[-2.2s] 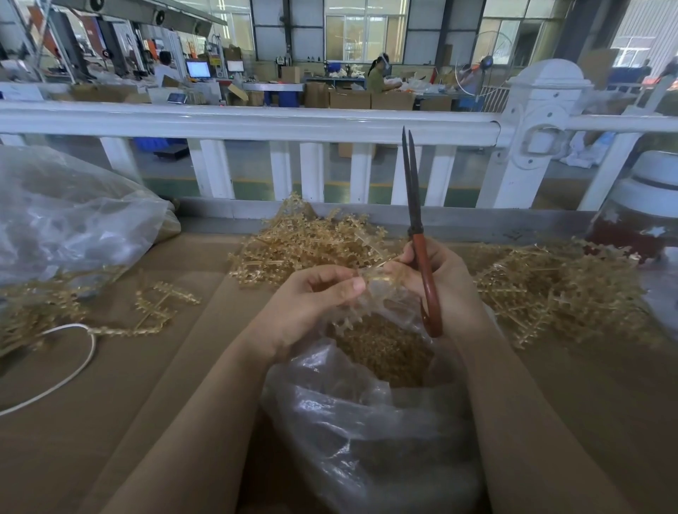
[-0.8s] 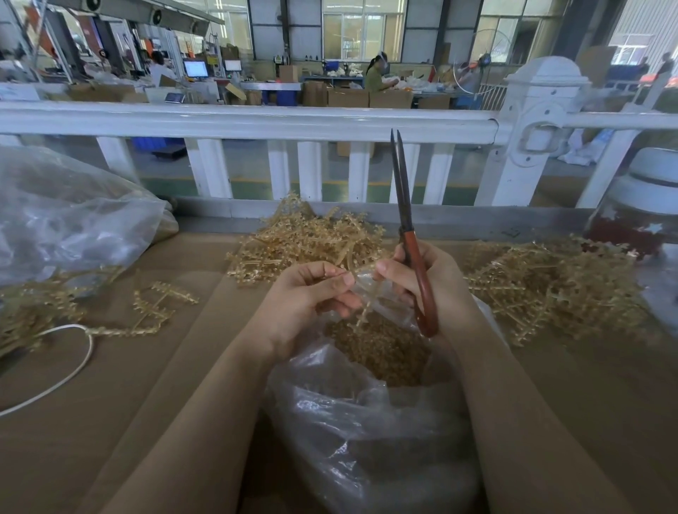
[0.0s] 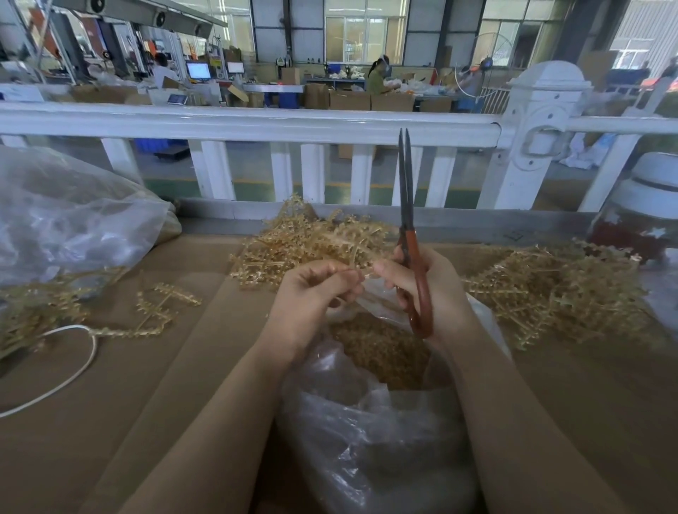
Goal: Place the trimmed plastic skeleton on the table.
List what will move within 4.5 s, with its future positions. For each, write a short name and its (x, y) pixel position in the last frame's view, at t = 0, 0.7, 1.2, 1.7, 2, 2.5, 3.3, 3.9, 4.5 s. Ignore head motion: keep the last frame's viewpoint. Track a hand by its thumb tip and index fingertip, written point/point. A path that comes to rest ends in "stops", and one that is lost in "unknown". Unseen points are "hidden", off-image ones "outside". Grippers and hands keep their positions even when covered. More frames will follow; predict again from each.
red-handled scissors: (408, 231) (407, 233) (394, 236) (383, 242) (374, 261) (375, 275) stops
gold plastic branch skeleton: (362, 278) (354, 269) (364, 271) (356, 270) (337, 264) (332, 256) stops
left hand: (361, 279)/(362, 286) (349, 261)/(353, 271) (365, 281)/(368, 276) (355, 276)/(357, 272) (335, 268)/(335, 261) (331, 265)/(320, 256) (324, 260)/(316, 257) (329, 262)/(327, 260) (331, 266)/(328, 266)
right hand: (373, 260)/(392, 262) (371, 273)/(392, 265) (357, 276)/(382, 267) (353, 279)/(376, 264) (351, 293)/(375, 277) (348, 296)/(377, 292) (349, 303)/(381, 292) (352, 304)/(389, 295) (351, 305)/(388, 297)

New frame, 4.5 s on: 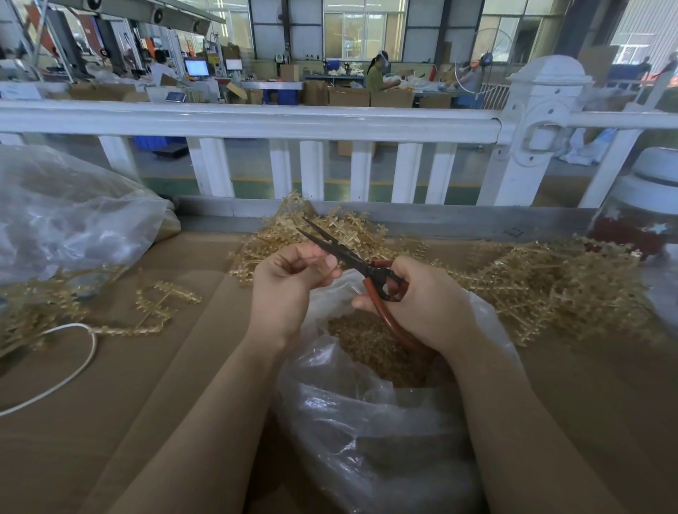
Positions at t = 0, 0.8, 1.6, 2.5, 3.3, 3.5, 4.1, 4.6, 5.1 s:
red-handled scissors: (374, 272) (375, 272) (373, 257) (375, 253) (373, 267) stops
gold plastic branch skeleton: (333, 251) (338, 259) (353, 268) (339, 254) (328, 248) (328, 248) (330, 243) (333, 243) (339, 256)
left hand: (330, 263)/(328, 263) (334, 268)/(330, 269) (352, 276)/(346, 270) (347, 264)/(345, 270) (326, 256)/(338, 262) (326, 255)/(337, 261) (327, 255)/(334, 259) (333, 262)/(336, 272) (332, 264)/(330, 260)
right hand: (351, 303)/(389, 294) (353, 302)/(391, 292) (354, 284)/(368, 282) (351, 282)/(370, 275) (349, 296)/(378, 277) (348, 293)/(380, 280) (348, 286)/(374, 270) (350, 289)/(374, 271) (351, 292)/(375, 276)

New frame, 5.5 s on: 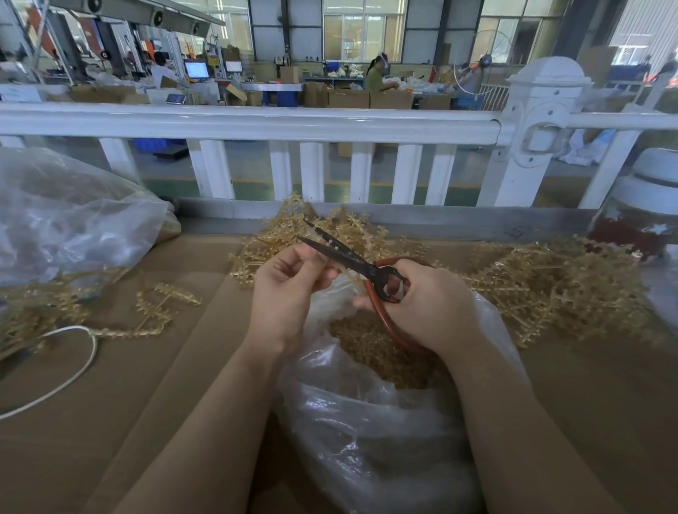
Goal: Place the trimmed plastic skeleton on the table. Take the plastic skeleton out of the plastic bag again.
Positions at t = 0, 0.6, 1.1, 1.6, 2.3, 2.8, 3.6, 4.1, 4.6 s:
red-handled scissors: (375, 273) (373, 271) (373, 274) (375, 273) (374, 272) (404, 240) (402, 239) (367, 272) (373, 277)
gold plastic branch skeleton: (337, 256) (335, 254) (325, 254) (326, 256) (330, 256) (338, 259) (359, 273) (333, 266) (330, 273)
left hand: (323, 254)/(331, 260) (333, 263)/(333, 270) (312, 250)/(323, 252) (318, 259)/(333, 265) (319, 257)/(331, 262) (308, 253)/(320, 251) (354, 275)/(358, 276) (327, 265)/(328, 268) (324, 264)/(326, 272)
right hand: (350, 297)/(375, 279) (348, 295)/(371, 274) (349, 297)/(375, 283) (348, 295)/(377, 281) (349, 296)/(372, 277) (368, 268)/(384, 269) (366, 270)/(385, 266) (343, 297)/(362, 284) (349, 300)/(374, 285)

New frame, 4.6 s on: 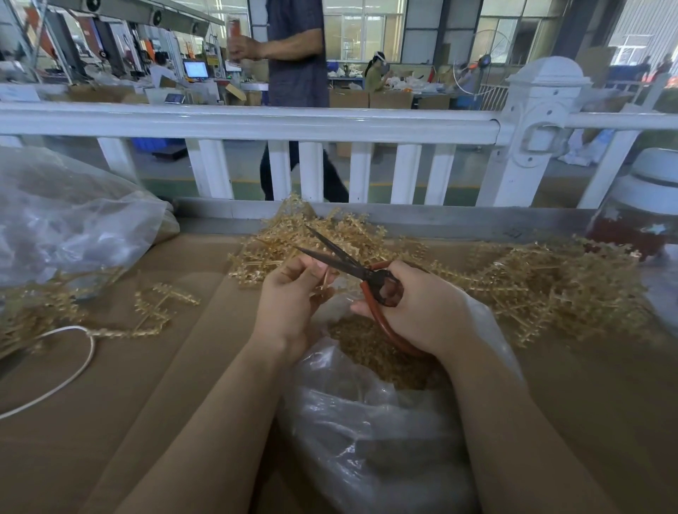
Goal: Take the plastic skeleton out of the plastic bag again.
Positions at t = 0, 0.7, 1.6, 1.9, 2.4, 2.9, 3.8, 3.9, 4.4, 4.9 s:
red-handled scissors: (372, 277) (373, 276) (372, 277) (371, 276) (366, 282) (394, 245) (410, 238) (413, 237) (408, 237) (397, 254)
gold plastic branch skeleton: (328, 272) (333, 271) (333, 275) (334, 275) (322, 275) (336, 283) (358, 277) (362, 281) (370, 281) (316, 253)
left hand: (323, 263)/(325, 272) (328, 263)/(326, 273) (330, 265)/(336, 260) (333, 269)/(337, 265) (306, 263)/(313, 264) (328, 266)/(330, 270) (338, 271)/(330, 258) (330, 255)/(320, 244) (366, 275)/(373, 282) (311, 266)/(314, 264)
right hand: (347, 300)/(373, 285) (348, 298)/(378, 290) (347, 300)/(381, 295) (350, 300)/(380, 294) (346, 310)/(361, 287) (369, 269)/(381, 267) (382, 268)/(388, 280) (384, 268)/(393, 279) (381, 258)/(386, 280) (375, 284)/(381, 298)

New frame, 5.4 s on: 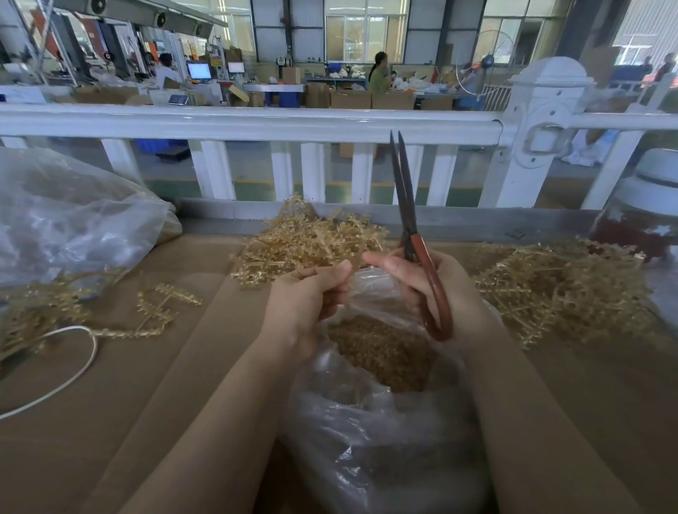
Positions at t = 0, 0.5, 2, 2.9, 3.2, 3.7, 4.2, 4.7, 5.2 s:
red-handled scissors: (411, 235) (415, 229) (370, 277) (372, 274) (372, 273) (372, 273) (372, 274) (372, 275) (370, 283)
gold plastic branch skeleton: (355, 260) (360, 266) (326, 267) (329, 268) (327, 268) (328, 267) (328, 267) (326, 267) (308, 256)
left hand: (354, 266)/(352, 275) (342, 262)/(350, 264) (320, 261)/(331, 265) (324, 258)/(331, 258) (323, 257)/(328, 262) (322, 255)/(329, 256) (326, 259)/(334, 262) (321, 260)/(324, 265) (296, 256)/(299, 256)
right hand: (384, 264)/(376, 265) (376, 251)/(380, 257) (341, 303)/(368, 281) (345, 295)/(376, 279) (343, 296)/(371, 273) (347, 298)/(372, 279) (348, 298)/(378, 287) (347, 299)/(382, 293) (345, 306)/(383, 302)

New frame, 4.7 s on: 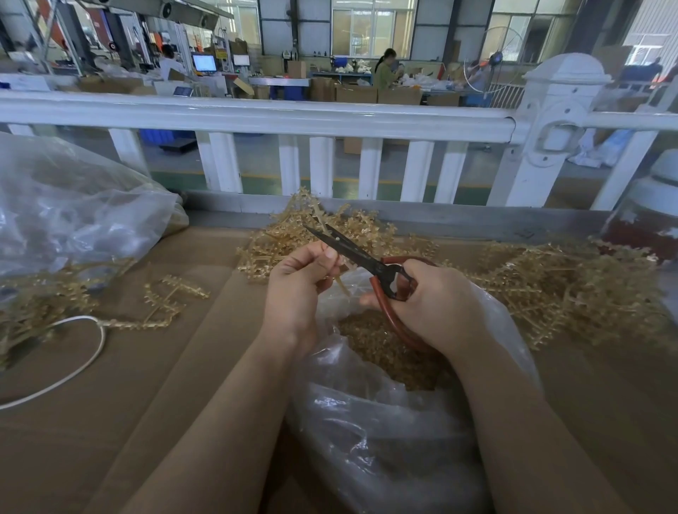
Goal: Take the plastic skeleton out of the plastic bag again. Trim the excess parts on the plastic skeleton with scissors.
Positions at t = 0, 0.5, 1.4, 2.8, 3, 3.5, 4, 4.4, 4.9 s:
red-handled scissors: (383, 271) (381, 279) (400, 239) (436, 226) (450, 222) (421, 230) (458, 221) (416, 224) (420, 224)
gold plastic branch skeleton: (337, 262) (318, 251) (356, 250) (393, 269) (382, 262) (375, 260) (398, 241) (370, 246) (365, 254)
left hand: (332, 255)/(336, 259) (306, 250)/(310, 250) (350, 252)/(353, 260) (377, 266)/(378, 276) (372, 268)/(364, 278) (374, 258)/(361, 273) (396, 322)/(387, 270) (379, 269)/(389, 274) (380, 275)/(376, 288)
right hand: (359, 295)/(392, 290) (356, 302)/(393, 299) (376, 262)/(385, 263) (405, 243)/(395, 259) (425, 228)/(404, 251) (389, 266)/(390, 267) (415, 247)/(420, 248) (383, 260)/(389, 266) (383, 261)/(397, 260)

